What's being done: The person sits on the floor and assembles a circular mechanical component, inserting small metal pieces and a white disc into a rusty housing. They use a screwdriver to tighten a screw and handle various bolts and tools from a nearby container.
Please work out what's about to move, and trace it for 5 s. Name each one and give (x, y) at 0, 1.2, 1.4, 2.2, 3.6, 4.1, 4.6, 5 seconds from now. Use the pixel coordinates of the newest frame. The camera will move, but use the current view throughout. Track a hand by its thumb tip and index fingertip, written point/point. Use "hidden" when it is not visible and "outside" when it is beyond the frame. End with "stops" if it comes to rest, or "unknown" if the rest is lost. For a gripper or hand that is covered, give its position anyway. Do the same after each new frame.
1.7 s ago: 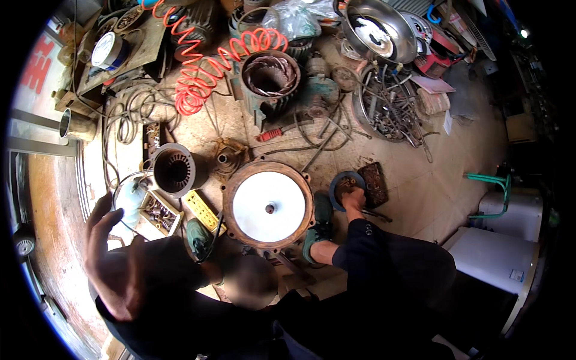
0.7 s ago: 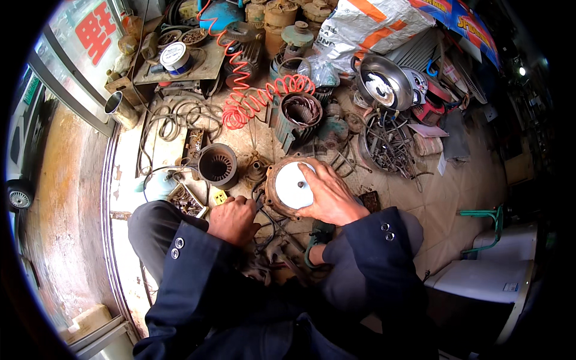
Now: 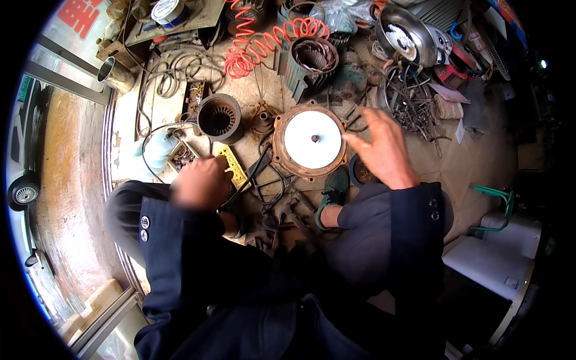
screwdriver with worn grey handle: hidden hidden (356, 204) (366, 143) (376, 150) hidden hidden hidden
left hand: (231, 177)/(222, 175) (274, 226)/(271, 226) (272, 225)/(269, 225) (280, 228)/(278, 220) (197, 146)/(193, 141) (210, 145)/(189, 139) (231, 152)/(207, 151) (230, 150)/(206, 147)
right hand: (351, 134)/(364, 107) (329, 201)/(322, 193) (380, 209)/(378, 202) (386, 153)/(392, 157) (395, 166)/(398, 154) (374, 151)/(384, 157) (369, 151)/(383, 159) (369, 151)/(384, 160)

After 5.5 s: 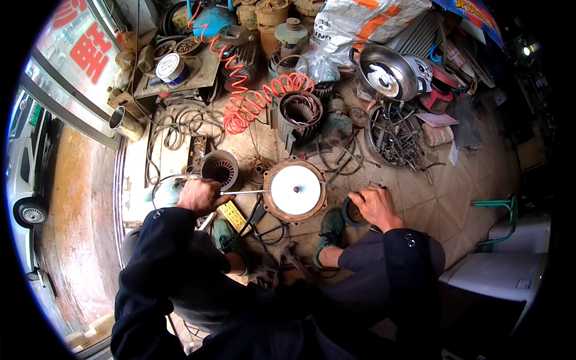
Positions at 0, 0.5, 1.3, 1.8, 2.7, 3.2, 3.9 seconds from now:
screwdriver with worn grey handle: hidden hidden (347, 197) (348, 203) (351, 206) (371, 185) (319, 161)
long screwdriver with black handle: (227, 193) (225, 190) (223, 191) (226, 192) (234, 193) (225, 189) (263, 166)
left hand: (231, 198)/(212, 195) (228, 195)/(212, 192) (226, 195)/(209, 193) (228, 195)/(210, 193) (235, 198)/(222, 195) (228, 194)/(210, 193) (276, 190)/(273, 190)
right hand: (350, 194)/(364, 199) (348, 194)/(361, 199) (353, 201)/(370, 207) (353, 207)/(369, 211) (349, 210)/(360, 214) (365, 193)/(374, 201) (309, 188)/(316, 184)

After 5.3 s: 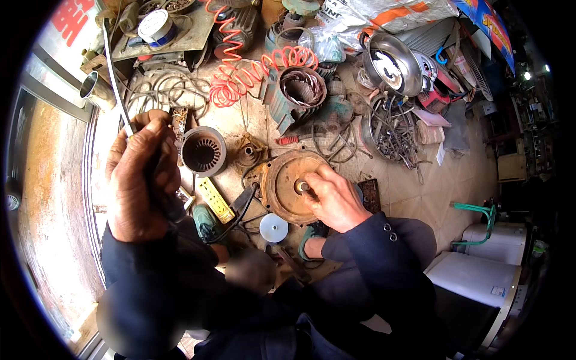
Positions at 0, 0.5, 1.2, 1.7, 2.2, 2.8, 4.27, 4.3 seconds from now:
long screwdriver with black handle: (126, 121) (138, 120) (194, 131) (218, 167) (237, 233) hidden hidden hidden
small brass sleeve: (304, 187) (361, 163) hidden hidden hidden hidden hidden hidden
left hand: (152, 120)/(162, 115) (158, 121)/(166, 117) (204, 142)/(207, 139) (224, 175)/(221, 175) (237, 232)/(231, 233) (267, 231)/(251, 217) (302, 231)/(275, 164) (302, 231)/(276, 164)
right hand: (308, 196)/(309, 180) (365, 166)/(367, 160) (304, 250)/(309, 238) (285, 262)/(290, 252) (329, 189)/(333, 179) (311, 189)/(308, 181) (316, 190)/(312, 183) (317, 190)/(312, 182)

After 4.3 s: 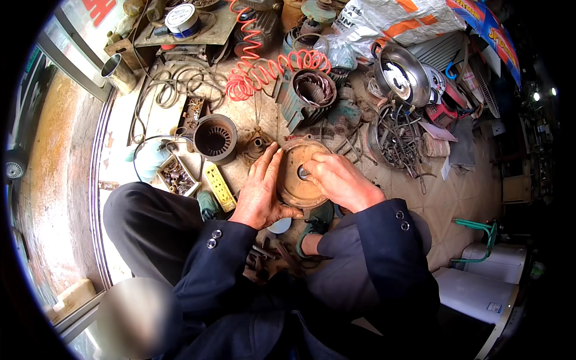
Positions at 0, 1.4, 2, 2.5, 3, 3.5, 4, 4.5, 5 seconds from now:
left hand: (300, 217)/(279, 149) (283, 206)/(274, 141) (280, 206)/(273, 141) (265, 203)/(268, 136) (198, 165)/(198, 129) (210, 175)/(214, 143) (210, 179)/(213, 145) stops
right hand: (316, 177)/(312, 170) (324, 202)/(322, 145) (325, 200)/(322, 146) (322, 200)/(321, 145) (331, 204)/(334, 147) (350, 192)/(354, 171) (348, 191)/(355, 178) stops

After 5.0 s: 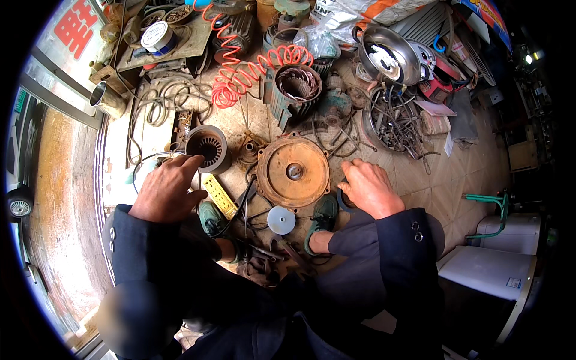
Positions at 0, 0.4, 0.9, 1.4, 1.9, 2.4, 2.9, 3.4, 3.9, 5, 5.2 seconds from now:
long screwdriver with black handle: (247, 234) (247, 234) (247, 234) (247, 234) (247, 234) (247, 234) (247, 234) (247, 234) (247, 234) (348, 217) (340, 228)
left hand: (201, 194)/(199, 160) (202, 195)/(200, 161) (195, 194)/(194, 161) (194, 197)/(194, 161) (183, 202)/(183, 162) (178, 211)/(176, 166) (216, 204)/(211, 172) (236, 205)/(234, 162) (189, 196)/(182, 150) (282, 210)/(285, 135) (276, 211)/(279, 135)
right hand: (344, 185)/(350, 171) (343, 185)/(349, 171) (346, 183)/(352, 171) (344, 197)/(350, 190) (296, 240)/(297, 239) (277, 259)/(279, 259) (307, 235)/(313, 228) (301, 252)/(301, 249) (261, 257)/(251, 243) (337, 236)/(346, 232) (330, 241)/(338, 241)

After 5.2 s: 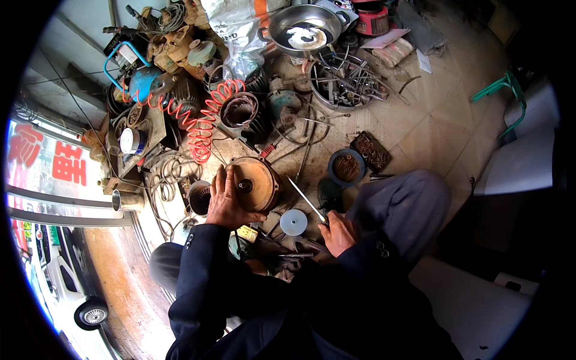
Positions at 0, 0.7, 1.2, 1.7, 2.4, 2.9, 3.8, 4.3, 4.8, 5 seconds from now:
long screwdriver with black handle: (315, 210) (306, 223) (311, 215) (317, 194) (320, 187) hidden hidden hidden hidden hidden
round rusty cover plate: (247, 185) (247, 186) (247, 185) (248, 185) (243, 184) (229, 248) (290, 250) (249, 250) stops
left hand: (260, 220)/(228, 165) (257, 221)/(225, 165) (259, 216)/(227, 166) (262, 213)/(229, 165) (259, 213)/(233, 160) (241, 285)/(227, 228) (297, 257)/(290, 240) (269, 211)/(232, 171) (268, 202)/(233, 174) (267, 196)/(232, 179)
right hand: (319, 224)/(328, 220) (310, 234)/(314, 242) (316, 224)/(320, 236) (325, 195)/(339, 200) (329, 193)/(344, 200) (329, 213)/(334, 213) (277, 197)/(278, 155) (230, 173)/(240, 182) (226, 167)/(235, 180) (227, 164)/(236, 176)

